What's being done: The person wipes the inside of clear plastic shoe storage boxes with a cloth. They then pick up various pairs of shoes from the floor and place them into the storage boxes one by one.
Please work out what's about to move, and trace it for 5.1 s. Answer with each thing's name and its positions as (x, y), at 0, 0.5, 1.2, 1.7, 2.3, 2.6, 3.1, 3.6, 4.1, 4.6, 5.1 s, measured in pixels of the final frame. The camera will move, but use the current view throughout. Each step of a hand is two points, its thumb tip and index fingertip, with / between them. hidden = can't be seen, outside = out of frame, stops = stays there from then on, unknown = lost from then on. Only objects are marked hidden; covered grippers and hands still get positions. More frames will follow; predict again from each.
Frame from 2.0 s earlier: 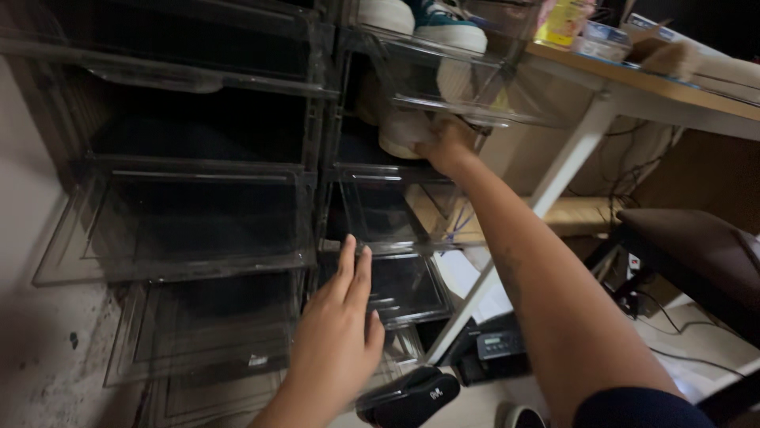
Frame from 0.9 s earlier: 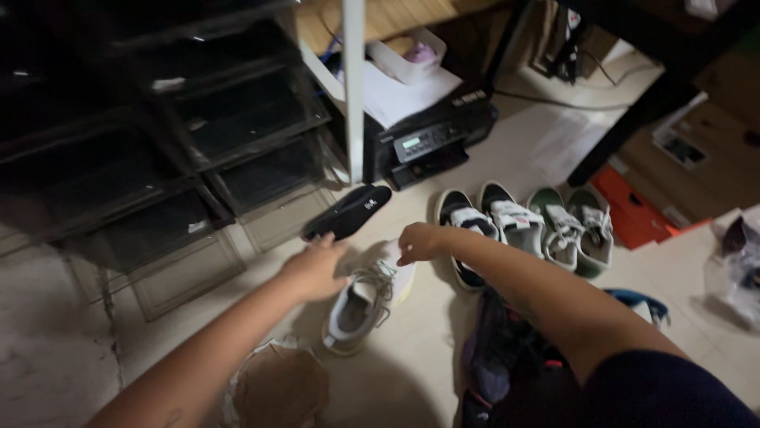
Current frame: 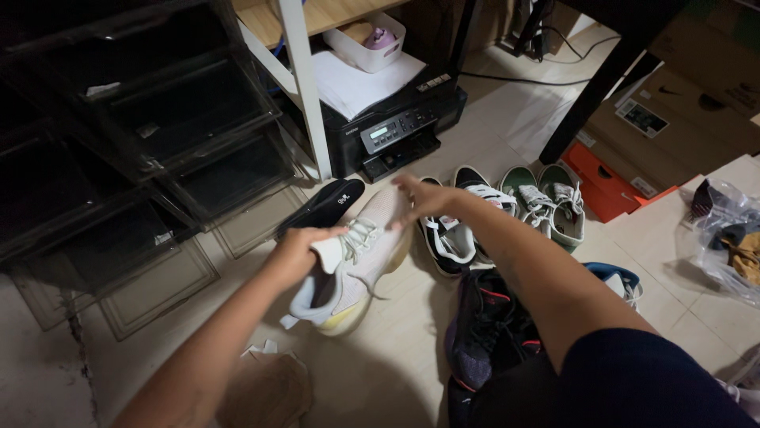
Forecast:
pale pink knit sneaker with yellow sole: (354, 262) (352, 229) (295, 150) (175, 49) outside outside outside outside outside outside outside
left hand: (316, 251)/(349, 229) (299, 229)/(313, 199) (162, 206)/(219, 165) (34, 186)/(114, 106) outside outside outside (107, 123)/(18, 48) (115, 128)/(40, 56) (114, 133)/(45, 60) (129, 145)/(83, 78)
right hand: (397, 230)/(392, 185) (387, 178)/(363, 142) (387, 76)/(369, 41) outside outside outside outside outside outside outside outside

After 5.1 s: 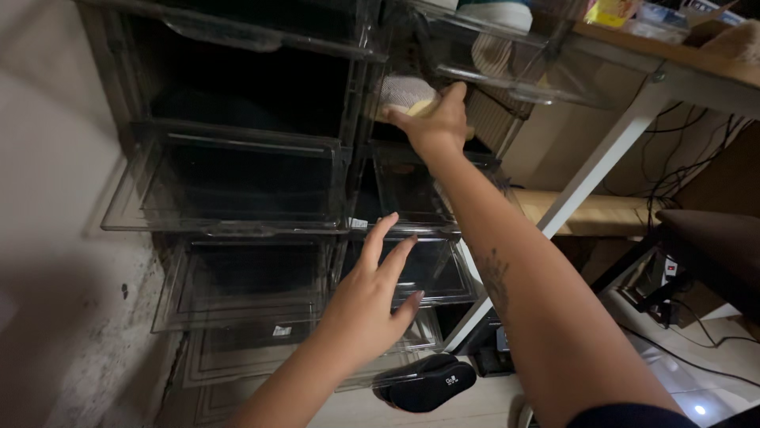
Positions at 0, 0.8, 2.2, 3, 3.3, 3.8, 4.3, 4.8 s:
black sneaker with white stripe and laces: (522, 415) (522, 415) (522, 415) (522, 415) outside outside outside outside
left hand: (416, 300)/(408, 241) (423, 291)/(412, 235) (449, 306)/(458, 269) outside outside outside outside outside
right hand: (387, 112)/(443, 92) (385, 126)/(431, 110) (497, 252)/(502, 251) outside outside outside outside outside

